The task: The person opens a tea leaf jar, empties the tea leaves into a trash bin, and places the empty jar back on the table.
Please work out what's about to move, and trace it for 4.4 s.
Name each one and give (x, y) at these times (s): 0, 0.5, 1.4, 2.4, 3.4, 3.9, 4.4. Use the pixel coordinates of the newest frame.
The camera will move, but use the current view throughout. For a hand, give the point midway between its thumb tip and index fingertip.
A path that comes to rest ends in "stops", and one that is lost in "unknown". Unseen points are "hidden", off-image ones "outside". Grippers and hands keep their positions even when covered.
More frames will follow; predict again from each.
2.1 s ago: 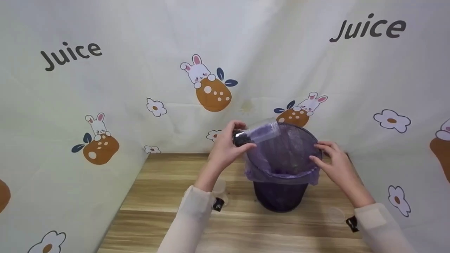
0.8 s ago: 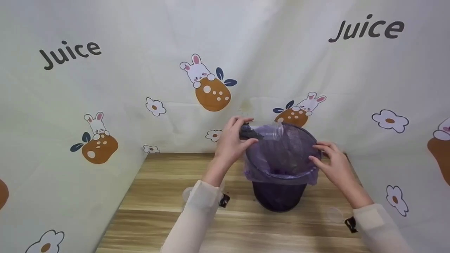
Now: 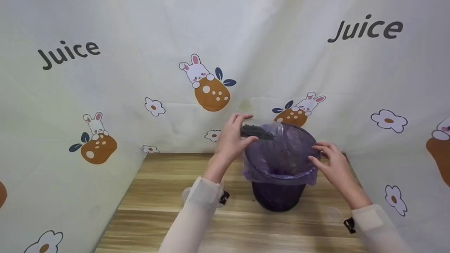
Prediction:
clear plastic tea jar: (261, 129) (262, 124) (261, 120) (265, 119) (266, 120) (266, 126) (264, 128)
left hand: (252, 129) (251, 123) (252, 118) (255, 114) (259, 114) (264, 117) (261, 119)

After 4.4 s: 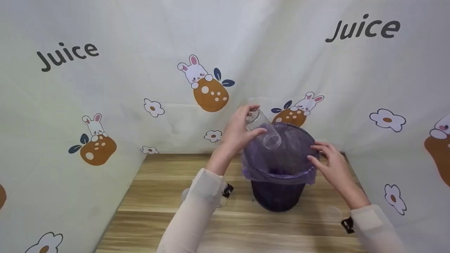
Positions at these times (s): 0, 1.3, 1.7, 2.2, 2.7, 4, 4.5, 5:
clear plastic tea jar: (263, 128) (257, 132) (257, 133) (255, 135) (255, 135) (252, 137) (253, 138) (257, 141)
translucent round jar lid: (333, 214) (333, 214) (333, 214) (333, 212) (332, 212) (337, 160) (326, 147) (303, 147)
left hand: (260, 120) (252, 125) (251, 126) (250, 128) (249, 129) (243, 133) (242, 135) (244, 139)
right hand: (307, 154) (324, 182) (325, 196) (325, 209) (327, 211) (334, 161) (323, 148) (302, 148)

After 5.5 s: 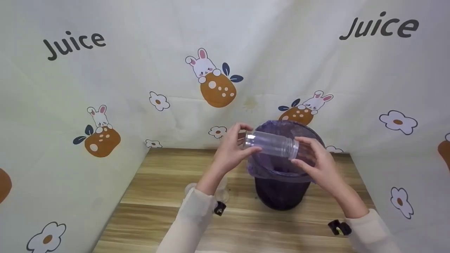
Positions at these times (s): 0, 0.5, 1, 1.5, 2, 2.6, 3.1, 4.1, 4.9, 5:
clear plastic tea jar: (269, 144) (269, 146) (268, 149) (268, 154) (268, 162) (266, 163) stops
translucent round jar lid: (294, 150) (292, 151) (291, 153) (291, 155) (289, 160) stops
left hand: (254, 141) (256, 146) (255, 148) (258, 153) (260, 166) (259, 166) (260, 168) stops
right hand: (291, 152) (287, 153) (288, 155) (288, 155) (286, 163) (285, 160) (284, 161) stops

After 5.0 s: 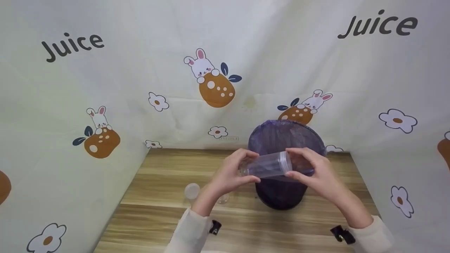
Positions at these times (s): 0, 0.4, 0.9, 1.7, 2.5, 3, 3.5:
clear plastic tea jar: (264, 166) (265, 166) (266, 164) (228, 139) (180, 153) (166, 171) hidden
translucent round jar lid: (286, 162) (287, 163) (287, 161) (241, 128) (180, 138) (163, 160) hidden
left hand: (256, 171) (257, 170) (258, 168) (223, 144) (179, 156) (165, 174) unknown
right hand: (283, 164) (283, 165) (283, 162) (298, 156) (304, 158) (306, 159) unknown

